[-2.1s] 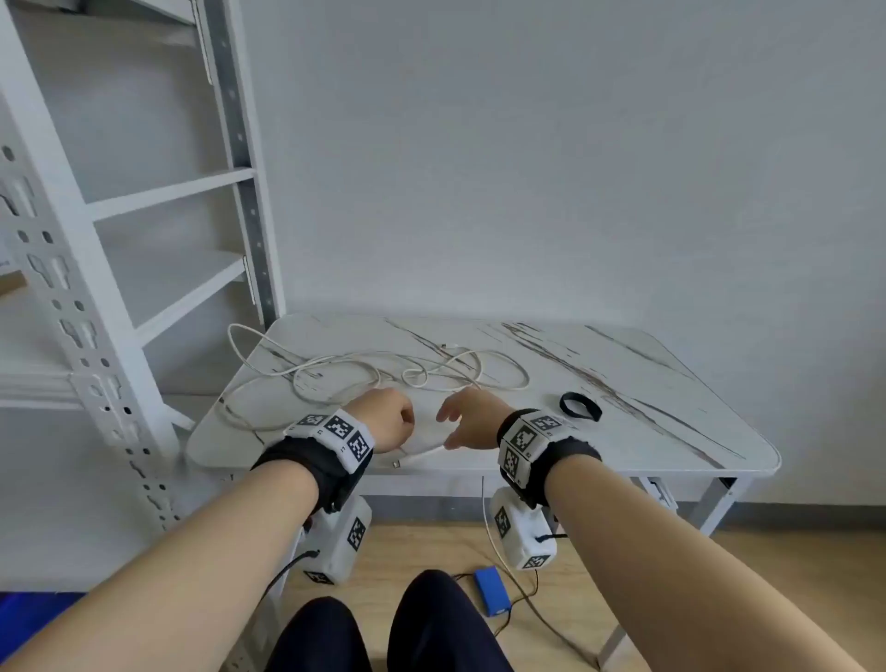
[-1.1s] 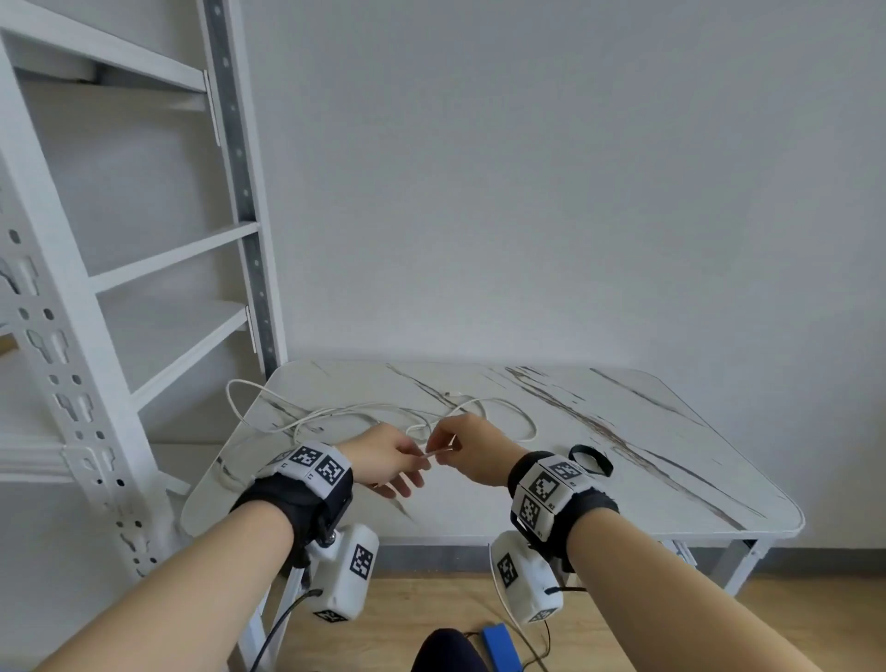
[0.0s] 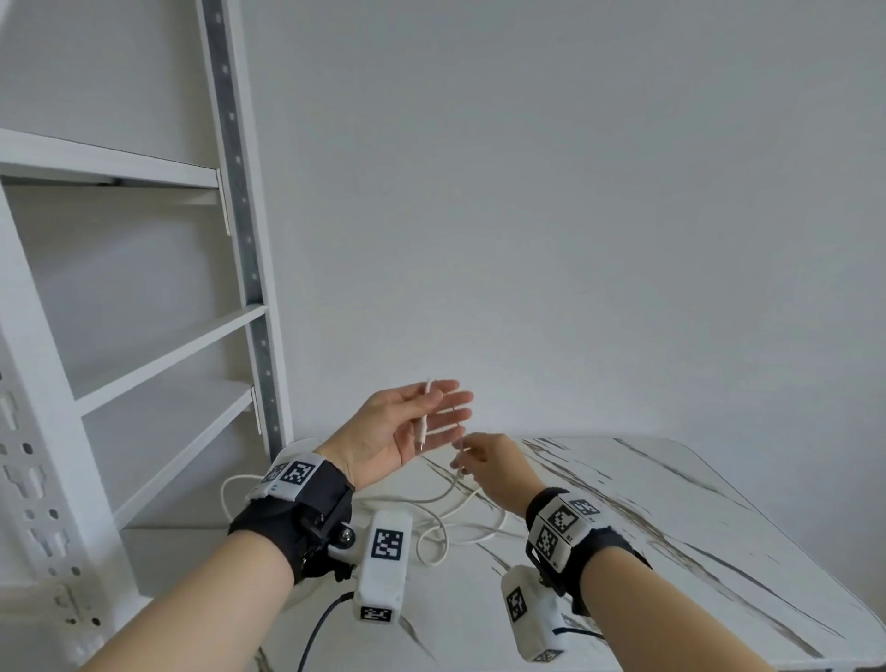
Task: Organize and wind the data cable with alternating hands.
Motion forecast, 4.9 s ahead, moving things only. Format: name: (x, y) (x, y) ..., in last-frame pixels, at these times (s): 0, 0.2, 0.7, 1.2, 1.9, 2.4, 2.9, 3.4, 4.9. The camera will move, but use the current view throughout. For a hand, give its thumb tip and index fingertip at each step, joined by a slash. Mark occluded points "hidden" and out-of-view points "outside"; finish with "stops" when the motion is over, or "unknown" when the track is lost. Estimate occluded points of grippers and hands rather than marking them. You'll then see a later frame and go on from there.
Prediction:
white data cable: (436, 521) (436, 525) (431, 523) (431, 539) (433, 544) (416, 500) (423, 515) (452, 513) (450, 539)
left hand: (441, 396)/(463, 390) (424, 376)/(442, 367) (428, 388)/(444, 376) (407, 388)/(408, 380) (399, 416)/(410, 403) (386, 376)/(395, 376) (389, 390)/(392, 417) (428, 410)/(433, 422) (436, 421)/(445, 448)
right hand: (460, 453)/(450, 456) (452, 482)/(446, 466) (435, 456)/(432, 456) (433, 491)/(420, 491) (419, 455)/(409, 467) (405, 389)/(417, 395) (421, 432)/(429, 438) (452, 409)/(444, 416) (434, 417)/(450, 426)

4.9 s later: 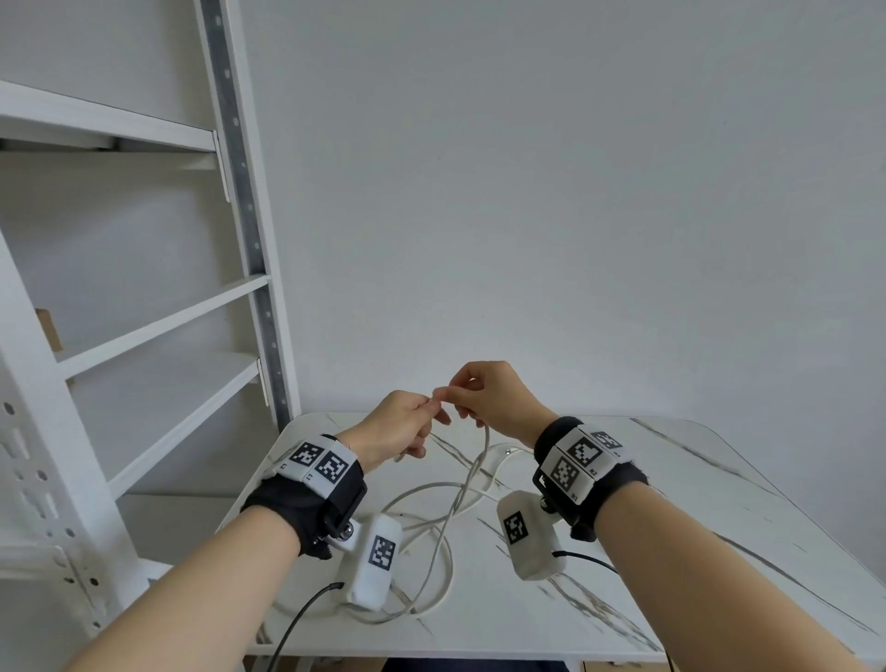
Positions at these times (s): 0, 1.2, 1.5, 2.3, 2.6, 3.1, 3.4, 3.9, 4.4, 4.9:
white data cable: (451, 514) (458, 478) (474, 473) (465, 467) (468, 468) (462, 459) (477, 405) (463, 438) (467, 466) (476, 462)
left hand: (438, 394)/(448, 422) (369, 308)/(377, 312) (375, 311)/(385, 315) (402, 322)/(411, 329) (398, 324)/(414, 336) (380, 308)/(396, 318) (370, 262)/(386, 272) (380, 304)/(386, 317) (418, 361)/(422, 384) (416, 392)/(412, 399)
right hand: (436, 390)/(452, 399) (446, 389)/(441, 392) (437, 400)/(445, 410) (440, 390)/(451, 406) (440, 393)/(445, 410) (453, 412)/(447, 417) (465, 356)/(461, 362) (443, 370)/(427, 370) (428, 381)/(424, 387) (461, 390)/(457, 389)

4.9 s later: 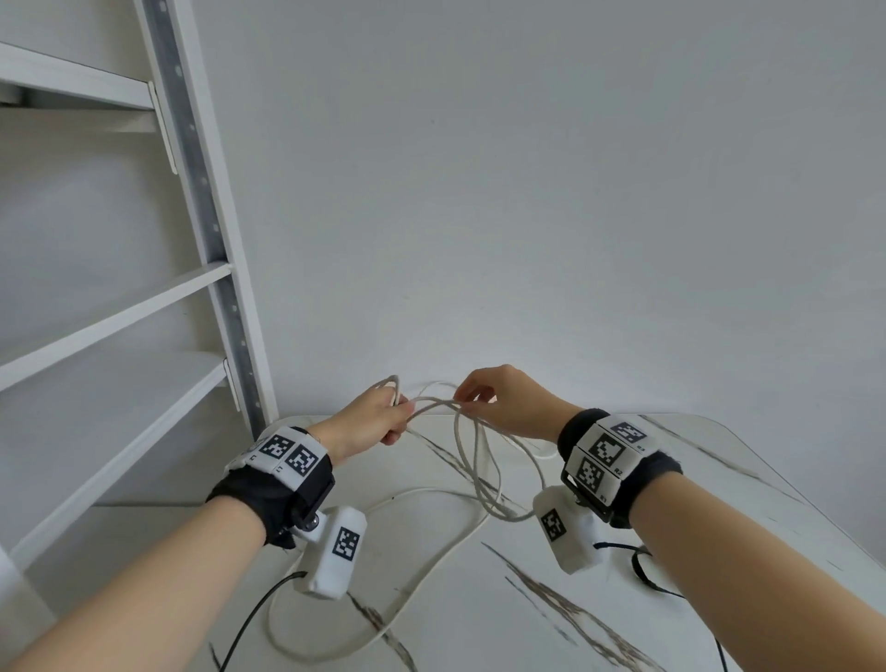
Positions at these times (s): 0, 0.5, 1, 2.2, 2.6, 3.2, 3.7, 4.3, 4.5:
white data cable: (482, 485) (485, 478) (482, 451) (501, 439) (509, 416) (439, 425) (420, 458) (422, 468) (423, 467)
left hand: (410, 403)/(405, 413) (404, 394)/(402, 418) (356, 376)/(357, 398) (376, 396)/(374, 415) (344, 393)/(345, 410) (371, 384)/(372, 397) (386, 386)/(381, 406) (386, 405)/(393, 416) (384, 400)/(386, 415)
right hand: (463, 400)/(457, 398) (478, 409)/(448, 406) (550, 427)/(553, 436) (525, 390)/(526, 396) (576, 401)/(565, 409) (500, 397)/(497, 380) (398, 422)/(403, 433) (404, 407)/(400, 424) (411, 401)/(405, 421)

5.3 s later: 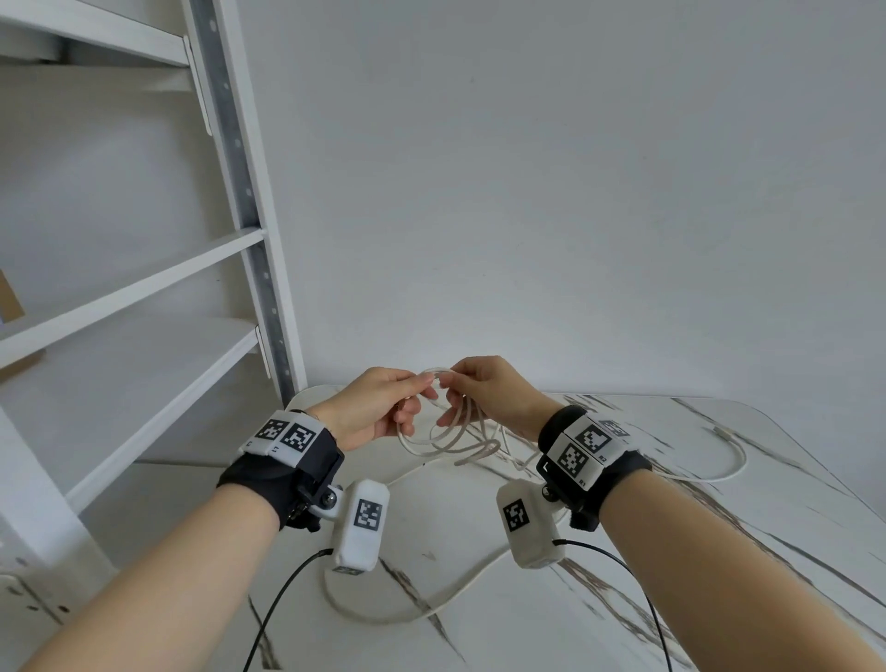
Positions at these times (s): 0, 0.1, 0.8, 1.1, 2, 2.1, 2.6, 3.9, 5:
white data cable: (467, 441) (468, 444) (468, 457) (470, 463) (468, 435) (473, 420) (460, 447) (453, 423) (450, 378)
left hand: (433, 376)/(440, 395) (434, 380)/(440, 401) (438, 374)/(438, 404) (439, 378)/(435, 403) (370, 296)/(376, 300) (356, 294)/(360, 293) (388, 302)/(400, 321) (448, 369)/(440, 399) (413, 360)/(409, 374)
right hand: (441, 375)/(442, 391) (443, 373)/(442, 389) (441, 379)/(451, 389) (439, 383)/(451, 386) (476, 408)/(477, 407) (478, 399)/(485, 402) (467, 439)/(454, 432) (444, 377)/(459, 374) (486, 354)/(477, 360)

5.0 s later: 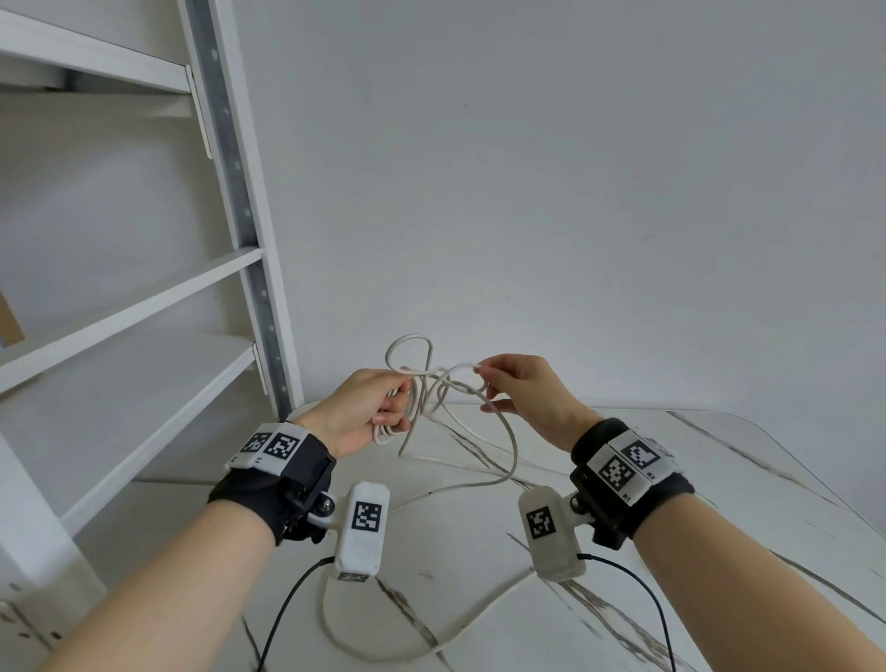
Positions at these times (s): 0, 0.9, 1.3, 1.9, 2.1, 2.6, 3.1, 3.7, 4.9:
white data cable: (446, 395) (436, 418) (474, 376) (509, 383) (491, 399) (466, 434) (526, 369) (476, 421) (404, 410)
left hand: (409, 377)/(405, 391) (428, 369)/(421, 392) (388, 345)/(389, 367) (354, 334)/(357, 350) (355, 344)/(362, 360) (357, 347)/(362, 361) (318, 334)/(322, 348) (406, 339)/(410, 354) (364, 308)/(367, 318)
right hand: (481, 370)/(472, 376) (434, 391)/(444, 378) (510, 349)/(524, 332) (542, 381)/(534, 377) (538, 386)/(531, 385) (483, 416)/(487, 420) (640, 343)/(638, 358) (455, 377)/(453, 351) (450, 409)/(411, 391)

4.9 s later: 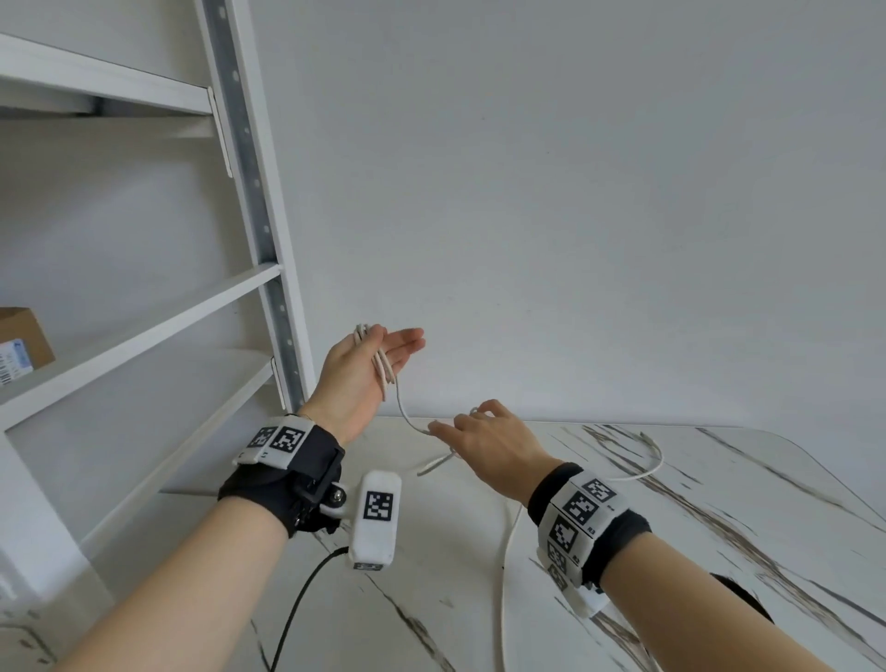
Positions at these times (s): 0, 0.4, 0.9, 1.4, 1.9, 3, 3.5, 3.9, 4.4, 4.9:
white data cable: (422, 430) (446, 442) (452, 447) (451, 459) (458, 476) (464, 374) (518, 366) (525, 447) (490, 429) (467, 434)
left hand: (382, 325)/(385, 335) (404, 351)/(410, 364) (433, 372)/(435, 396) (437, 373)/(431, 401) (430, 370)/(413, 400) (361, 345)/(349, 370) (357, 355)/(345, 379) (399, 372)/(403, 394) (412, 362)/(418, 381) (365, 357)/(374, 366)
right hand: (470, 427)/(429, 408) (459, 424)/(443, 427) (434, 399)/(444, 401) (428, 402)/(452, 396) (418, 464)/(426, 459) (519, 379)/(509, 389) (623, 368)/(617, 374) (587, 426)/(583, 433) (469, 480)/(461, 477) (458, 465)/(452, 470)

